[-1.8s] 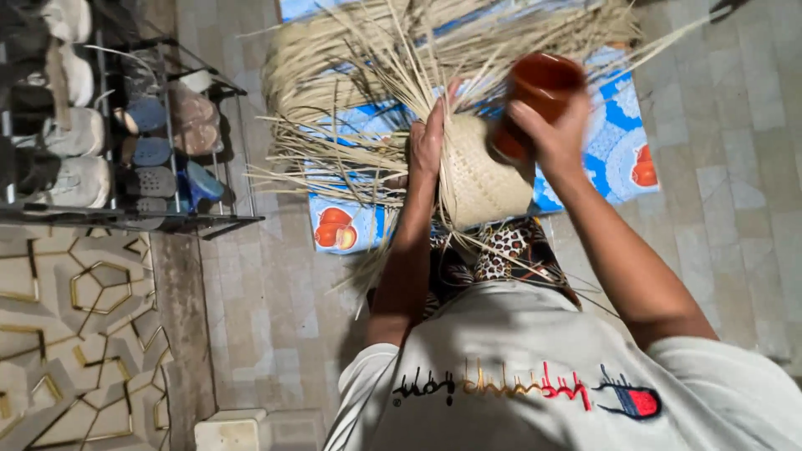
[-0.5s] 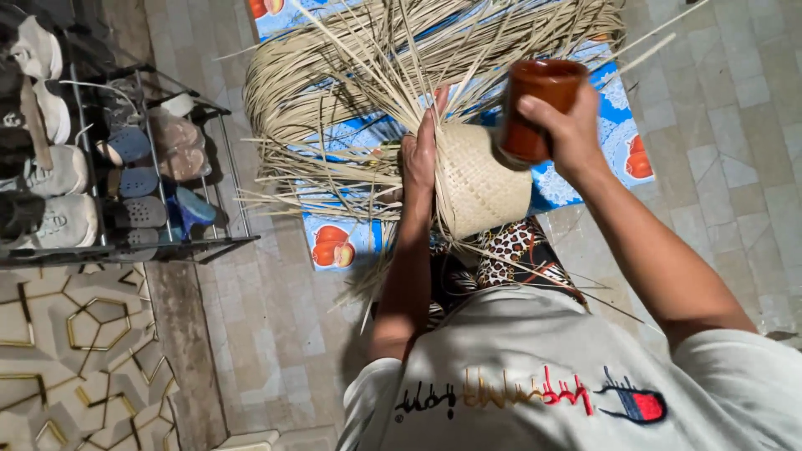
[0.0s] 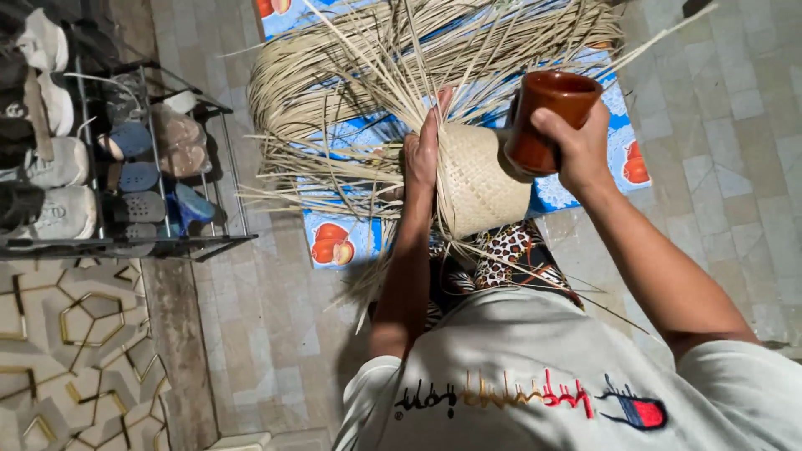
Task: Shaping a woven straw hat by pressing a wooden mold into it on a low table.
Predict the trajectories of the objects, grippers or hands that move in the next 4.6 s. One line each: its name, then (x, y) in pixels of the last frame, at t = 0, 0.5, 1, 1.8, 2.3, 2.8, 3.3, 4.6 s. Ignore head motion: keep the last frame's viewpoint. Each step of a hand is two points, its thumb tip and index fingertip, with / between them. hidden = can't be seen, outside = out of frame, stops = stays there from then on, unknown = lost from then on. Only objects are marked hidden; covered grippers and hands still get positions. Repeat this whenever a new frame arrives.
brown ceramic mug: (548, 121) (561, 116) (549, 129) (471, 98) (497, 153) (485, 218) (520, 174) (590, 142)
partly woven straw hat: (481, 179) (482, 179) (478, 178) (477, 189) (460, 192) (465, 160) (460, 174) (473, 177)
left hand: (434, 104)/(450, 88) (433, 110)/(448, 88) (430, 110)/(445, 88) (427, 114)/(427, 158) (429, 110)/(441, 84) (420, 110)/(436, 83) (424, 112)/(439, 89) (422, 110)/(440, 92)
right hand: (524, 113)/(546, 83) (548, 110)/(565, 75) (530, 140)/(574, 90) (445, 102)/(482, 56) (465, 176)/(512, 118) (460, 241)/(482, 189) (485, 195)/(541, 146) (555, 146)/(615, 123)

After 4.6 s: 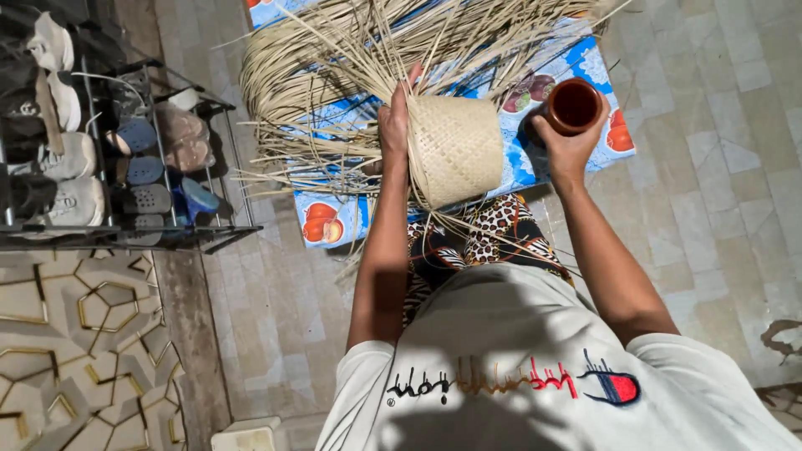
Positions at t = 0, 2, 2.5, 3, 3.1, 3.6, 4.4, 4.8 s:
partly woven straw hat: (454, 149) (339, 51) (493, 115) (475, 153) (471, 159) (457, 154) (454, 160) (452, 161)
right hand: (534, 114)/(593, 88) outside (550, 81)/(540, 43) (502, 143)/(525, 95) (502, 157)/(518, 106) (499, 157)/(508, 104) (461, 151)/(464, 112) (454, 144)/(455, 106)

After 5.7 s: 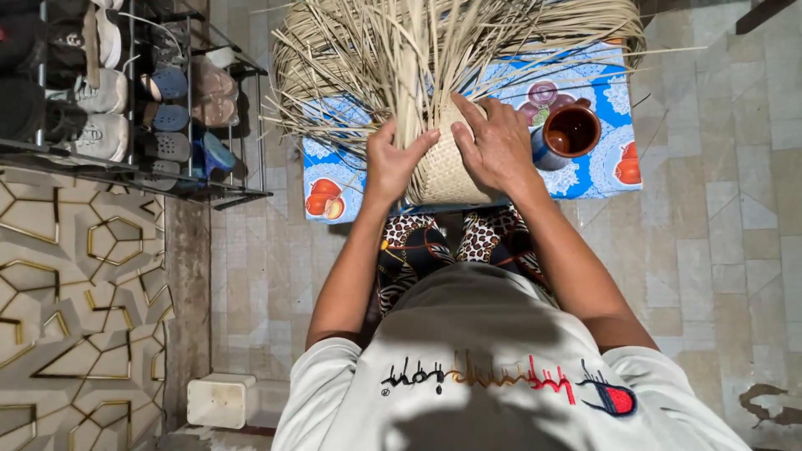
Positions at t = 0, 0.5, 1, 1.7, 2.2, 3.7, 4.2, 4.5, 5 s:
brown ceramic mug: (568, 133) (568, 133) (568, 133) (568, 133) (568, 133) (568, 133) (569, 123) (540, 176) (496, 118)
partly woven straw hat: (446, 158) (446, 159) (446, 161) (443, 158) (454, 156) (461, 155) (460, 147) (457, 150) (451, 158)
left hand: (447, 130)/(429, 134) (433, 140)/(418, 150) (437, 140)/(420, 149) (455, 75)/(428, 96) (421, 70)/(426, 64) (446, 99)/(445, 99) (443, 94)/(419, 91) (441, 98)/(431, 99) (436, 105)/(435, 103)
right hand: (456, 130)/(454, 101) (462, 128)/(454, 101) (462, 130)/(454, 104) (458, 128)/(454, 96) (467, 195)/(506, 138) (526, 194)/(534, 174) (538, 140)/(587, 107) (515, 198)/(558, 137) (462, 140)/(523, 84)

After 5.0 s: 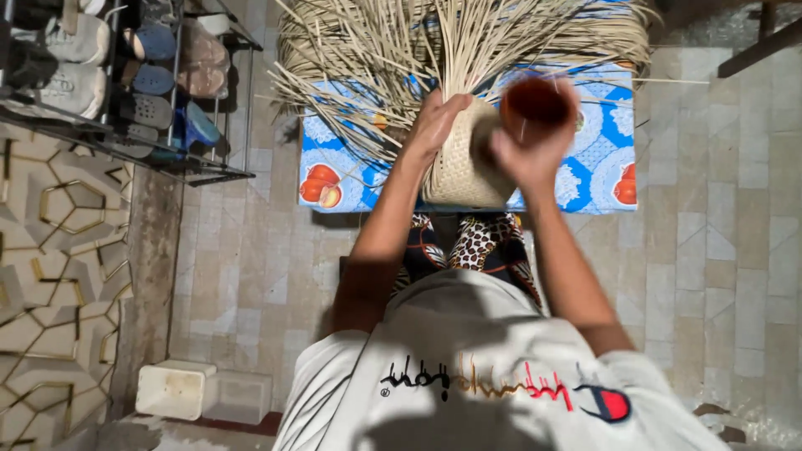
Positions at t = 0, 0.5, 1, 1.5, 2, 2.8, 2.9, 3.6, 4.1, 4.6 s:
brown ceramic mug: (533, 115) (535, 118) (519, 171) (511, 178) (504, 174) (530, 81) (556, 117) (535, 84) (515, 62) (511, 64)
partly woven straw hat: (464, 155) (470, 151) (468, 149) (467, 143) (464, 140) (475, 152) (473, 149) (479, 151) stops
left hand: (457, 100)/(454, 99) (458, 93)/(449, 95) (461, 88)/(437, 87) (461, 86)/(437, 83) (463, 86)/(442, 83) (464, 87)/(465, 97) (464, 87)/(465, 96) (463, 87)/(458, 94) (465, 81)/(445, 88) (462, 84)/(449, 89)
right hand: (489, 135)/(559, 86) (492, 137)/(558, 86) (485, 178)/(543, 132) (471, 187)/(537, 144) (465, 185)/(531, 144) (507, 83)/(555, 46) (526, 113)/(578, 75) (517, 79)/(553, 44) (498, 50)/(530, 23) (489, 50)/(530, 23)

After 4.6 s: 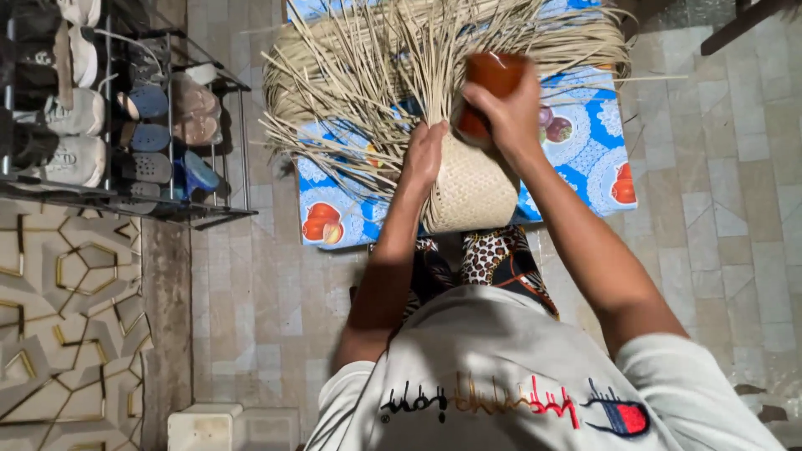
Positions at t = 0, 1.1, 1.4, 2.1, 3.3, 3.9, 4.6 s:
brown ceramic mug: (489, 98) (499, 157) (511, 129) (548, 137) (477, 99) (466, 96) (580, 142)
left hand: (444, 120)/(431, 122) (441, 123)/(448, 126) (443, 121)/(455, 124) (442, 124)/(438, 136) (439, 122)/(447, 130) (433, 119)/(444, 124) (431, 125)/(428, 128)
right hand: (465, 90)/(502, 57) (459, 164)/(522, 114) (481, 128)/(534, 89) (526, 127)/(562, 93) (458, 88)/(487, 58) (443, 94)/(480, 55) (539, 151)/(609, 119)

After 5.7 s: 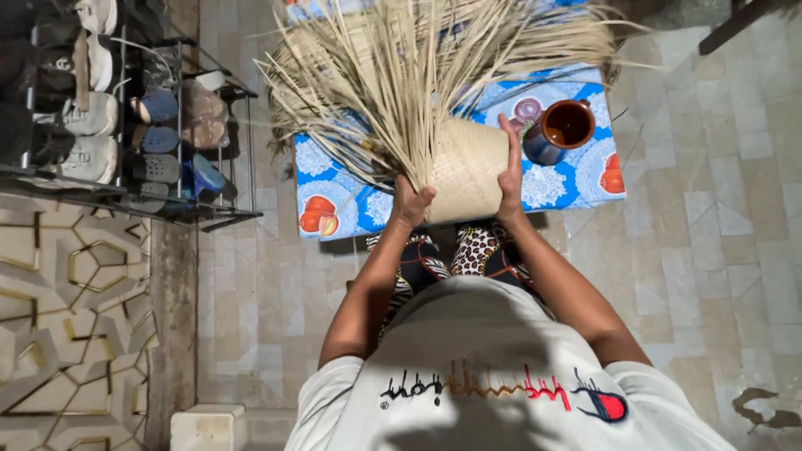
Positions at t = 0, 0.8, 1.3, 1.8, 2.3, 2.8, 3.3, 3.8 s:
brown ceramic mug: (560, 130) (560, 130) (560, 130) (560, 130) (560, 130) (560, 130) (579, 125) (502, 117)
partly woven straw hat: (461, 168) (452, 173) (443, 165) (452, 170) (454, 170) (455, 163) stops
left hand: (434, 181)/(430, 149) (459, 142)/(419, 105) (444, 95)/(429, 85) (420, 149)/(424, 170) (434, 146)/(432, 176) (436, 114)/(395, 101) (431, 108)/(424, 106) (427, 121)/(418, 121)
right hand: (504, 173)/(506, 112) (463, 149)/(470, 121) (463, 142)/(465, 112) (396, 110)/(420, 110) (396, 91)/(423, 110) (543, 163)/(618, 112) (549, 131)/(594, 110) (466, 148)/(513, 88)

